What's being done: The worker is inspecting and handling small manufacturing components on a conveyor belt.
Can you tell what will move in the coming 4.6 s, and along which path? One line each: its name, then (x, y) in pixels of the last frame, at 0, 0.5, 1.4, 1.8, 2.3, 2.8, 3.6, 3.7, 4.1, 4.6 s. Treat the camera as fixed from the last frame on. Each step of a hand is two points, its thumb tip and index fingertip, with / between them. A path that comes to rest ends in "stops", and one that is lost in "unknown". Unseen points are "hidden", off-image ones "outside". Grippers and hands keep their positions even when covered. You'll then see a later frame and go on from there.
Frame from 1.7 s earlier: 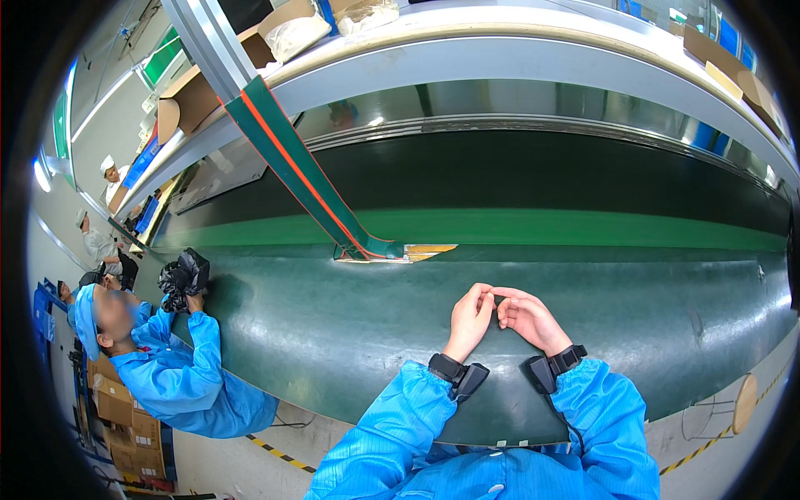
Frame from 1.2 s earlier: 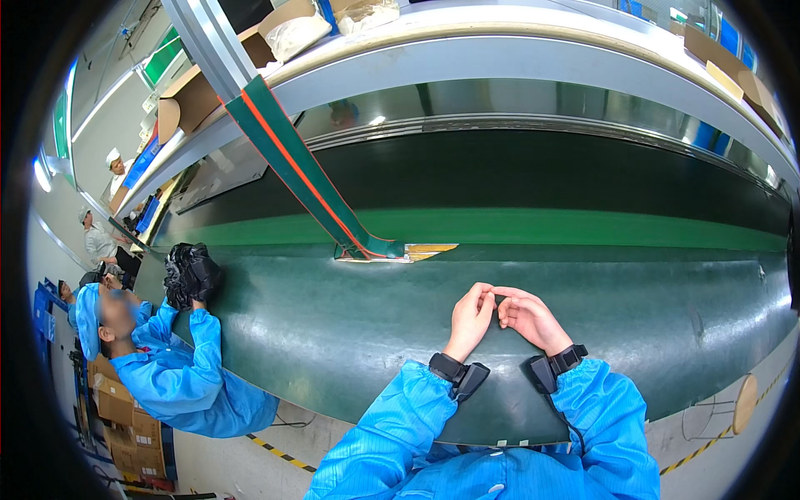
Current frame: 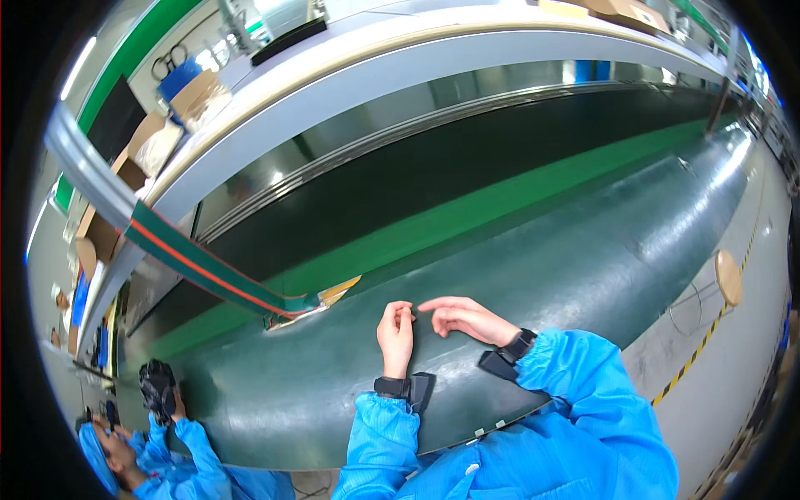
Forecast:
left hand: (405, 308)/(409, 306) (414, 312)/(418, 311) (393, 358)/(396, 354) (325, 462)/(328, 458) (361, 416)/(364, 417) (364, 431)/(364, 429) (358, 428)/(360, 424) (358, 428)/(360, 424) (361, 426)/(364, 421) (361, 427)/(366, 421)
right hand: (443, 310)/(424, 309) (566, 447)/(566, 446) (571, 439)/(568, 439) (583, 408)/(574, 405) outside outside outside outside (401, 499)/(395, 496) (401, 488)/(398, 484)

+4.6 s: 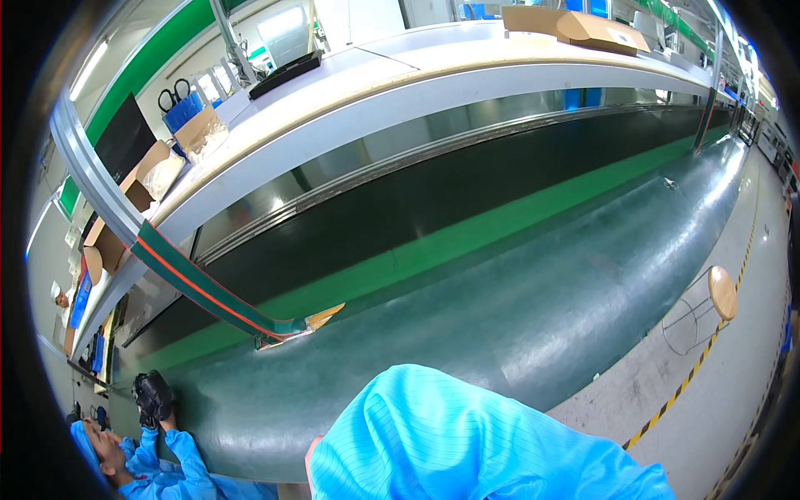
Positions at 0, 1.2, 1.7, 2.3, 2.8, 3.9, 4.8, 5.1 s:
left hand: (338, 441)/(343, 436) (416, 340)/(411, 334) (453, 362)/(445, 358) (446, 366)/(439, 359) (443, 390)/(449, 376) (435, 313)/(429, 311) (451, 345)/(446, 342) (451, 346)/(445, 345)
right hand: (358, 490)/(357, 488) (403, 302)/(395, 313) (396, 306)/(393, 317) (392, 303)/(385, 312) (379, 347)/(382, 344) (359, 381)/(355, 375) (368, 382)/(365, 380) (366, 383)/(362, 381)

